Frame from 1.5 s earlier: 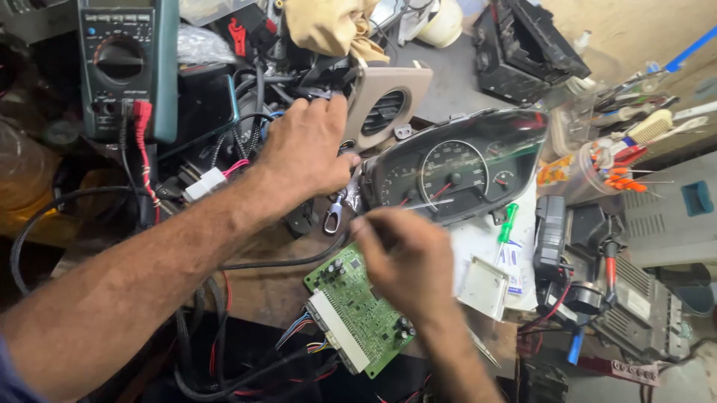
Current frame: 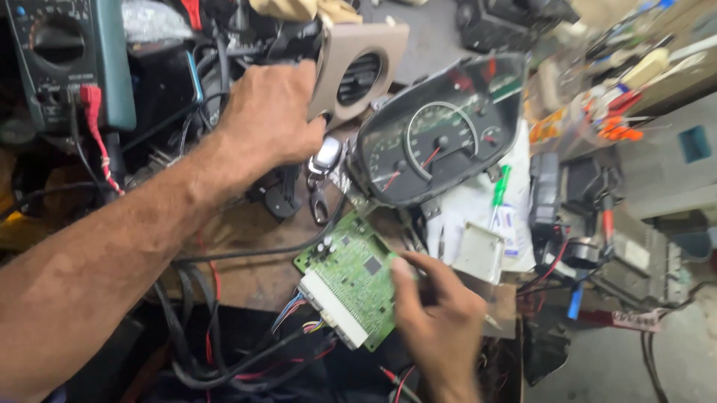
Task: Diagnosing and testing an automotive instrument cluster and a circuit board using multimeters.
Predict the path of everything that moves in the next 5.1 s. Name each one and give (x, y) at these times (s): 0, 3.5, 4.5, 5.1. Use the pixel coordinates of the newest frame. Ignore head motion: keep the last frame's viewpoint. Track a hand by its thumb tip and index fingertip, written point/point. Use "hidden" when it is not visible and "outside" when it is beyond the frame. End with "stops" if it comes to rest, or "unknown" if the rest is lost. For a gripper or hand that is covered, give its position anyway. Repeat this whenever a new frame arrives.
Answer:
green circuit board: (350, 280) (372, 347) (378, 329) (370, 312)
left hand: (316, 119)/(300, 89) (329, 347)/(338, 284) (345, 320)/(343, 244) (342, 307)/(336, 232)

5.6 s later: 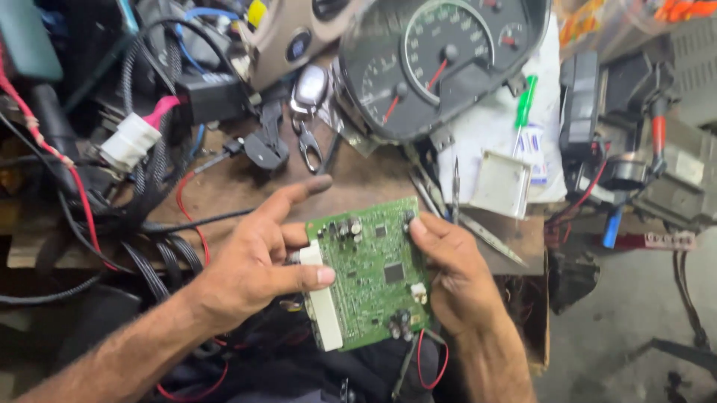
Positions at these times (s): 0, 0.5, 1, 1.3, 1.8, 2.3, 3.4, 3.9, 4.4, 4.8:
green circuit board: (367, 274) (359, 274) (351, 267) (349, 266) (348, 262) (349, 260) (344, 259) (342, 234) stops
beige air vent panel with start button: (297, 31) (297, 31) (297, 31) (297, 31) (297, 31) (297, 31) (297, 31) (297, 31) (297, 31) outside
left hand: (327, 278)/(327, 185) (317, 272)/(320, 185) (318, 267)/(321, 184) (316, 263)/(319, 181) (316, 260)/(318, 181) (315, 257)/(316, 179) (314, 258)/(318, 179) (280, 242)/(269, 170) (255, 40)/outside (275, 21)/outside
right hand: (416, 224)/(385, 219) (401, 223)/(376, 210) (367, 214)/(377, 202) (367, 211)/(375, 198) (365, 209)/(374, 194) (372, 220)/(377, 180) (364, 209)/(389, 187) (361, 190)/(403, 165) (352, 194)/(393, 174) (351, 193)/(393, 176)

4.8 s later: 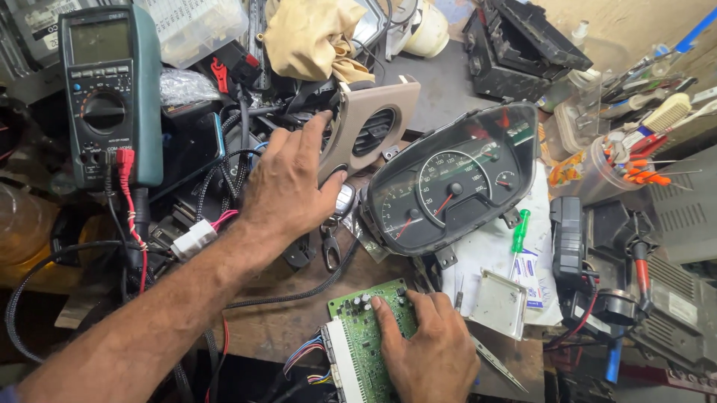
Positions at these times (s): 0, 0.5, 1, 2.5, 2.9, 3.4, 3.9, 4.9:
green circuit board: (367, 343) (366, 343) (364, 347) (396, 338) stops
car key fob with metal clip: (343, 200) (343, 200) (343, 200) (364, 229) (362, 232) (346, 195) (339, 187) (340, 189)
left hand: (340, 179)/(321, 112) (336, 176)/(326, 117) (341, 180)/(324, 116) (339, 182)/(326, 135) (339, 179)/(327, 133) (328, 178)/(325, 118) (323, 181)/(322, 112) (330, 176)/(322, 117)
right hand: (376, 303)/(410, 292) (375, 300)/(411, 293) (376, 290)/(399, 278) (336, 238)/(356, 244) (364, 236)/(350, 244) (339, 197)/(344, 190) (327, 201)/(351, 186) (323, 209)/(353, 182)

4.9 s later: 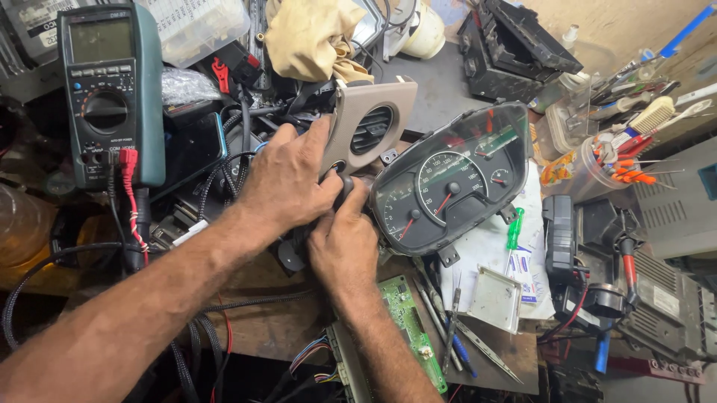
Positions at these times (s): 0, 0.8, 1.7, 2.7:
right hand: (326, 208)/(355, 181) (326, 200)/(351, 174) (340, 192)/(356, 180) (347, 194)/(356, 183)

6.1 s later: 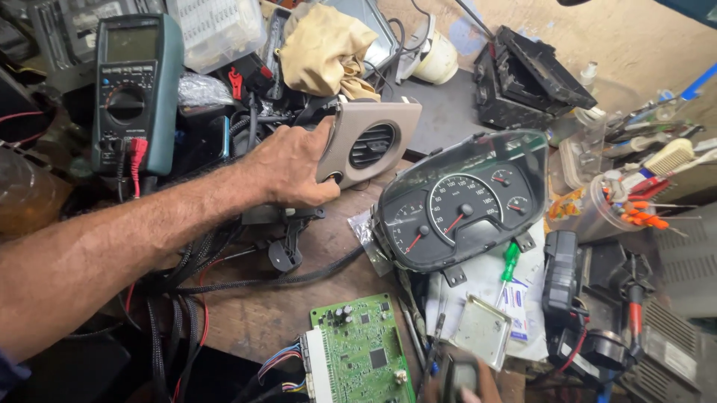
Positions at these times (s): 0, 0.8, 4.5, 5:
car key fob with metal clip: hidden (327, 223) (278, 223) (278, 223)
beige air vent panel with start button: (370, 142) (362, 145) (280, 135) (280, 135)
left hand: (330, 181)/(329, 126) (324, 188)/(327, 125) (229, 396)/(240, 294) (206, 352)/(213, 302)

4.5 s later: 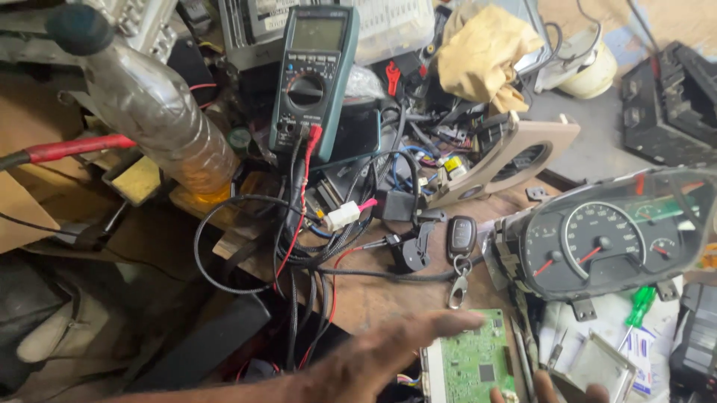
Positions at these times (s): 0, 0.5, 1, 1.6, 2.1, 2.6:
white connector with pink wires and black module: (342, 216) (342, 216) (342, 216) (359, 249) (367, 235) (361, 238)
left hand: outside/(452, 323) (379, 358)/(383, 310) (328, 245)/(325, 182) (339, 262)/(352, 210) (344, 241)/(356, 195) (349, 242)/(355, 193)

